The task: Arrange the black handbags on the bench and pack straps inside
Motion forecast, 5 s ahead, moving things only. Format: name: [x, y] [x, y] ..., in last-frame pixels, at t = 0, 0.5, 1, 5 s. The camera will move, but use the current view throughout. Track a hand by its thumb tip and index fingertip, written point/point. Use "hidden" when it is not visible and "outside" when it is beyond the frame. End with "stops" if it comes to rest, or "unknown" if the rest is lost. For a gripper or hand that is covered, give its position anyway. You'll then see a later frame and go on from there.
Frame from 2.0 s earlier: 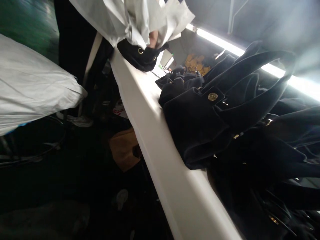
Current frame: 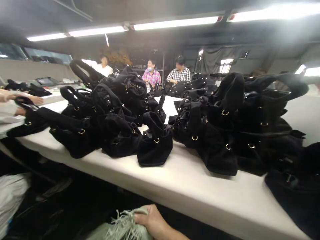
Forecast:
plastic-wrapped black strap: hidden hidden [92, 201] [193, 178]
frayed green woven sack: [122, 229] outside outside outside

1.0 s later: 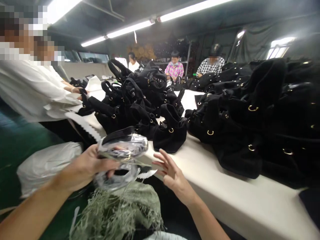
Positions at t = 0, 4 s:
plastic-wrapped black strap: [120, 159] [202, 168]
left hand: [119, 161]/[122, 154] [138, 146]/[135, 138]
right hand: [164, 176]/[160, 150] [202, 164]/[204, 171]

